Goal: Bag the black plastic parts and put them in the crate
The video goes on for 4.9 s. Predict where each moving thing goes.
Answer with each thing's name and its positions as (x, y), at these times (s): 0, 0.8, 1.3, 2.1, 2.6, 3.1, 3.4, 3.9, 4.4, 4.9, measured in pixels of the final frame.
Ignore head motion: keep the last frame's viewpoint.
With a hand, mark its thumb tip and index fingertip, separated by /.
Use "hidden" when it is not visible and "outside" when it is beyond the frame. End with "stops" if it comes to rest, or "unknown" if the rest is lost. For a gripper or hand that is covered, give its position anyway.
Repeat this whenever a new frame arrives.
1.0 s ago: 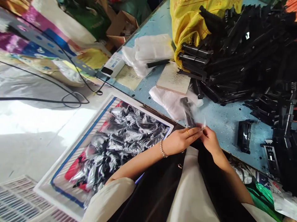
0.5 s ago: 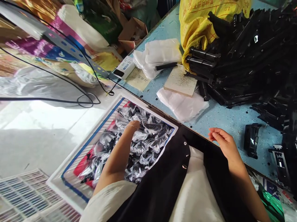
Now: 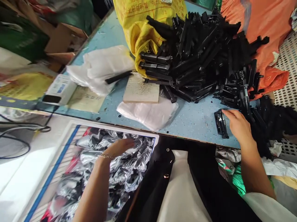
black plastic part: (221, 123) (189, 120) (179, 123) (87, 137) hidden hidden hidden hidden hidden hidden
small clear plastic bag: hidden (161, 112) (165, 112) (82, 137) hidden hidden hidden hidden hidden hidden
left hand: (144, 138)/(143, 137) (160, 114)/(162, 113) (167, 129)/(177, 119) (103, 140)/(105, 137) (110, 130)/(106, 128) (139, 138)/(141, 138) (182, 117)/(182, 106) (210, 117)/(207, 111) (212, 120)/(204, 104) (212, 118)/(205, 101)
right hand: (228, 118)/(218, 112) (192, 130)/(193, 132) (177, 122)/(176, 126) (177, 124)/(176, 122) (178, 125)/(176, 124) (199, 85)/(194, 77) (189, 81)/(188, 74) (214, 111)/(215, 113) (217, 113)/(218, 118) (217, 111)/(216, 117)

